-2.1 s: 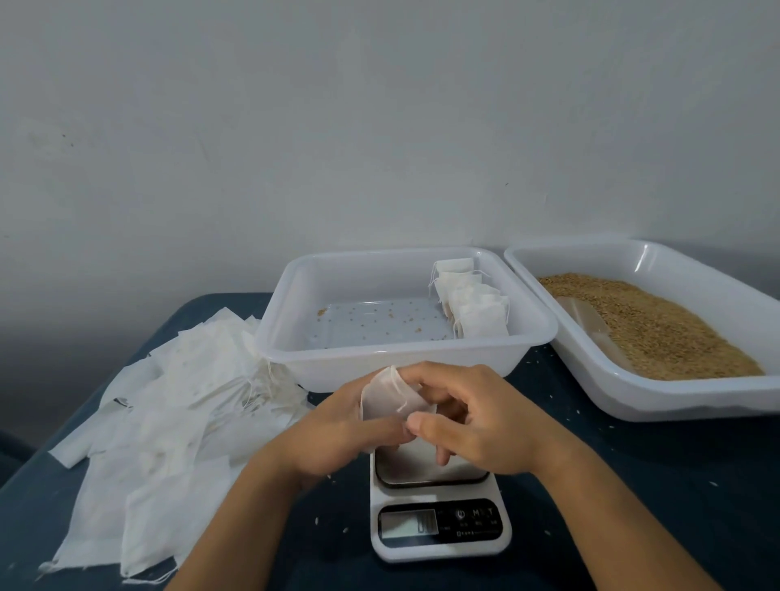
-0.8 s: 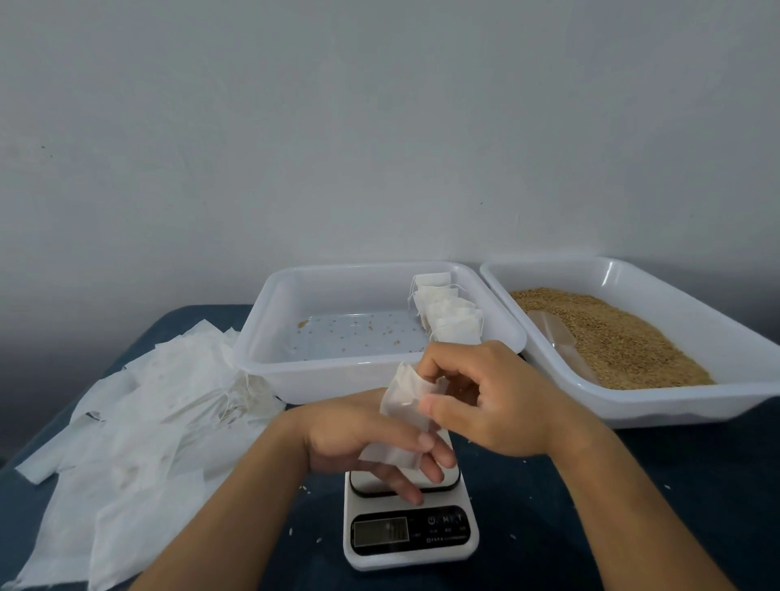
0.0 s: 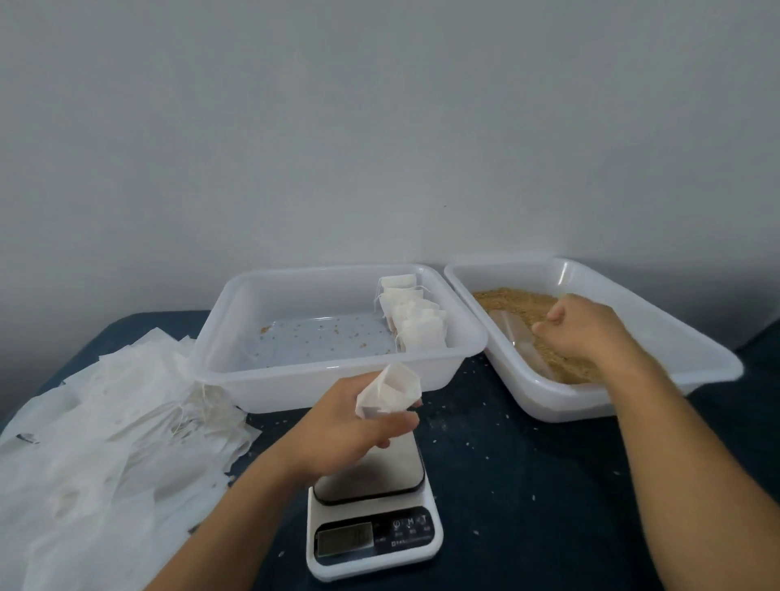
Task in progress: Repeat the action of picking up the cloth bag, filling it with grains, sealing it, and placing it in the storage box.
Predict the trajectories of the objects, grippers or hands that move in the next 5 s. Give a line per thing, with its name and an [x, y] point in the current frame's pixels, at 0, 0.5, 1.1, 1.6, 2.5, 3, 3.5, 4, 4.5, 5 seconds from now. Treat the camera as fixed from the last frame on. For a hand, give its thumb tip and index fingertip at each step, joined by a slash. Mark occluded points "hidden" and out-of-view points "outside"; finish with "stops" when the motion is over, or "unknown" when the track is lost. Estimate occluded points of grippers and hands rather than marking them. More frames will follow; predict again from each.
white cloth drawstring bag: [389, 395] [427, 400] [419, 393] [400, 391] [350, 396] [356, 404] [353, 397] [340, 398] [335, 403] [339, 415]
clear plastic scoop: [522, 340] [527, 338] [524, 327] [531, 296] [411, 363] [397, 367] [374, 347] [379, 284] [305, 293] [319, 286]
left hand: [418, 415]/[420, 401] [455, 420]/[452, 408] [444, 410]/[438, 403] [424, 401]/[419, 380] [371, 401]/[366, 391] [379, 409]/[369, 402] [379, 404]/[375, 392] [374, 407]/[380, 387] [351, 393]/[390, 377] [379, 417]/[402, 401]
right hand: [534, 326]/[548, 338] [533, 337]/[557, 354] [514, 324]/[539, 335] [543, 310]/[559, 330] [480, 367]/[469, 352] [453, 361]/[452, 341] [438, 332]/[446, 306] [426, 358]/[437, 345] [354, 374]/[379, 364] [369, 353]/[386, 347]

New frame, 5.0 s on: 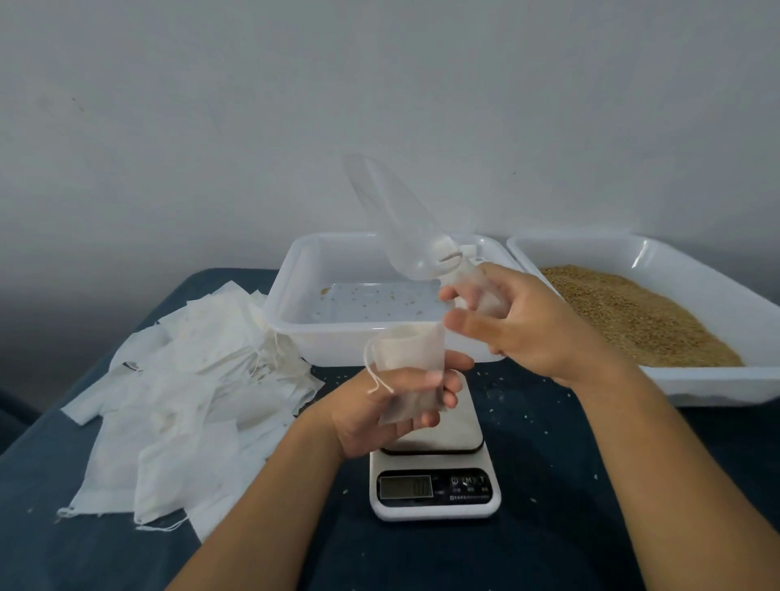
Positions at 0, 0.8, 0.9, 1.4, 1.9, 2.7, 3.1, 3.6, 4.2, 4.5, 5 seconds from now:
white cloth drawstring bag: [409, 369] [428, 375] [427, 372] [421, 366] [418, 357] [411, 364] [404, 358] [397, 345] [422, 337] [426, 336] [432, 354]
clear plastic scoop: [414, 234] [599, 314] [598, 312] [595, 306] [561, 258] [481, 330] [478, 326] [460, 272] [444, 233] [470, 241] [468, 258]
left hand: [451, 375]/[473, 363] [456, 394]/[436, 393] [454, 391]/[434, 391] [448, 382]/[428, 382] [442, 369]/[428, 369] [428, 372]/[419, 358] [428, 366]/[416, 365] [431, 371]/[435, 350] [418, 338]/[424, 331] [407, 329]/[408, 341] [413, 344]/[416, 346]
right hand: [443, 312]/[457, 309] [606, 315]/[632, 327] [602, 313]/[626, 333] [599, 305]/[619, 325] [590, 272]/[586, 280] [520, 334]/[515, 310] [535, 336]/[528, 312] [474, 347]/[504, 345] [441, 314]/[470, 326] [452, 312]/[474, 322] [455, 326]/[478, 339]

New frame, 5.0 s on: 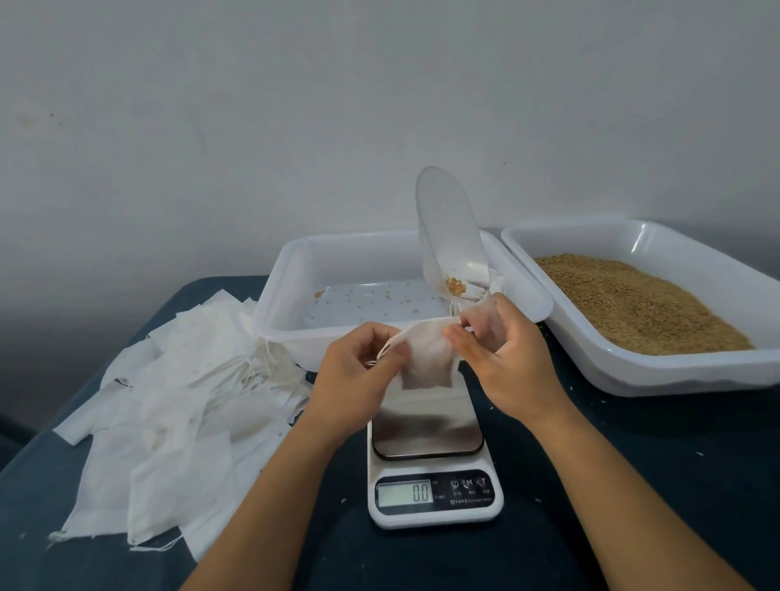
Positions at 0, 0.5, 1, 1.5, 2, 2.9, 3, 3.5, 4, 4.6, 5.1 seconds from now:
white cloth drawstring bag: [425, 353] [424, 389] [422, 389] [422, 389] [422, 389] [430, 387] [430, 387] [465, 296] [542, 244] [561, 252] [559, 255]
clear plastic scoop: [455, 252] [415, 299] [482, 247] [517, 245] [593, 274] [598, 315] stops
left hand: [406, 344]/[409, 346] [398, 379]/[401, 370] [352, 351]/[356, 359] [347, 351]/[351, 360] [396, 361]/[386, 343] [416, 361]/[409, 348] [416, 362]/[409, 350] [475, 316]/[470, 305] [539, 258]/[537, 253] [546, 265]/[552, 260] [550, 267]/[555, 263]
right hand: [447, 324]/[472, 335] [440, 359]/[472, 365] [487, 304]/[498, 305] [521, 295]/[528, 292] [608, 295]/[614, 286] [436, 372]/[435, 357] [430, 369]/[432, 360] [477, 263]/[480, 273] [567, 232]/[551, 249] [596, 228]/[576, 261] [595, 229]/[589, 270]

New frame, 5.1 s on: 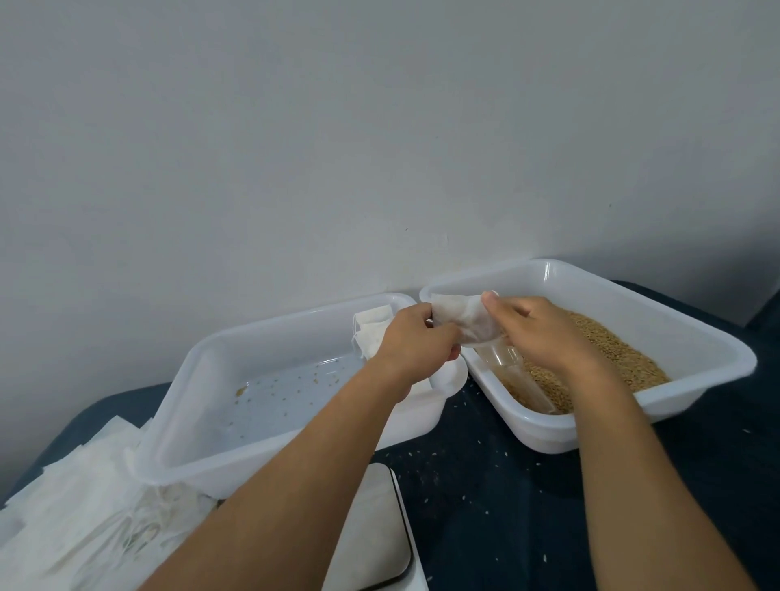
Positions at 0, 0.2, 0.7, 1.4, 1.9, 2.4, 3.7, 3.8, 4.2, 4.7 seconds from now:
white cloth drawstring bag: [463, 318] [462, 319] [458, 320] [451, 314] [416, 350] [337, 373] [348, 503] stops
left hand: [452, 336]/[458, 330] [451, 337]/[457, 332] [443, 343]/[446, 338] [448, 338]/[449, 326] [441, 391]/[425, 370] [369, 409]/[354, 387] [291, 502]/[287, 491] [272, 498]/[270, 492] [272, 503]/[271, 501] [273, 504]/[272, 501]
right hand: [485, 292]/[494, 328] [484, 293]/[496, 331] [480, 293]/[483, 330] [476, 298]/[475, 312] [409, 321]/[404, 315] [337, 349]/[346, 362] [381, 450]/[378, 435] [403, 439]/[400, 440] [405, 444]/[404, 455] [394, 436]/[393, 452]

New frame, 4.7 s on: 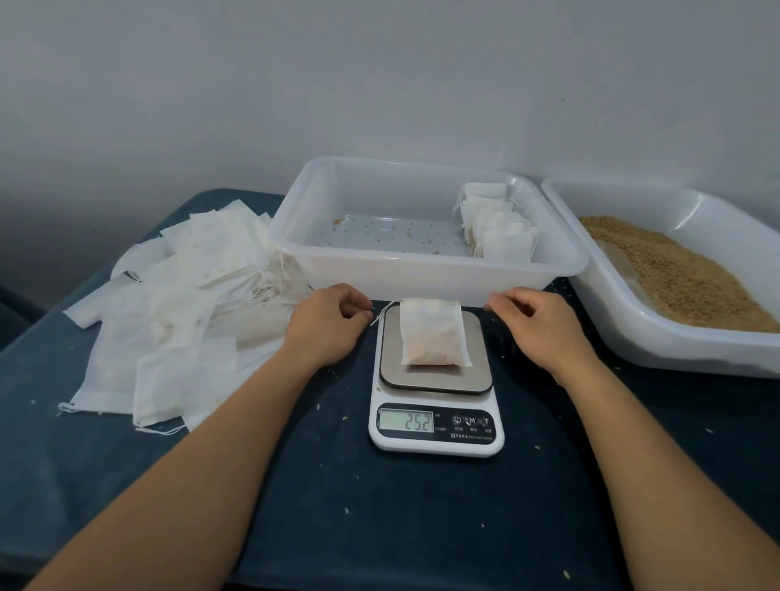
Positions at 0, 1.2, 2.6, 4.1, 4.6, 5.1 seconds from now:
white cloth drawstring bag: [434, 334] [507, 213] [496, 253] [518, 253] stops
white cloth drawstring bag: hidden hidden hidden [201, 265] [201, 266] [316, 236]
right hand: [492, 295]/[486, 309] [531, 178]/[537, 180] [514, 244]/[508, 245] [251, 261]/[239, 268] [232, 254]/[231, 265] [347, 197]/[331, 214]

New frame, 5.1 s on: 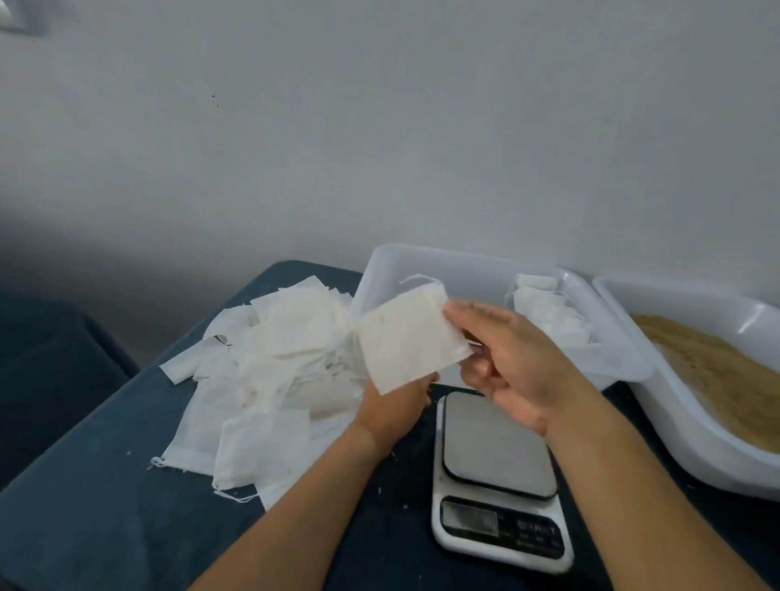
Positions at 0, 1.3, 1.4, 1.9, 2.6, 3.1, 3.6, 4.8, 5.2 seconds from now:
white cloth drawstring bag: [411, 336] [496, 397] [496, 398] [485, 405] [493, 380] [471, 416] [493, 405] [516, 424] [524, 409]
left hand: [425, 369]/[432, 388] [502, 380]/[478, 387] [485, 376]/[472, 382] [481, 378]/[474, 368] [484, 373]/[484, 366] [492, 385]/[492, 367] [528, 390]/[529, 370] [546, 458]/[563, 444] [566, 442]/[555, 412]
right hand: [441, 306]/[427, 319] [492, 380]/[490, 398] [489, 381]/[489, 401] [479, 395]/[480, 402] [510, 373]/[517, 363] [489, 416]/[489, 404] [512, 393]/[521, 399] [537, 415]/[545, 434] [690, 344]/[706, 335]

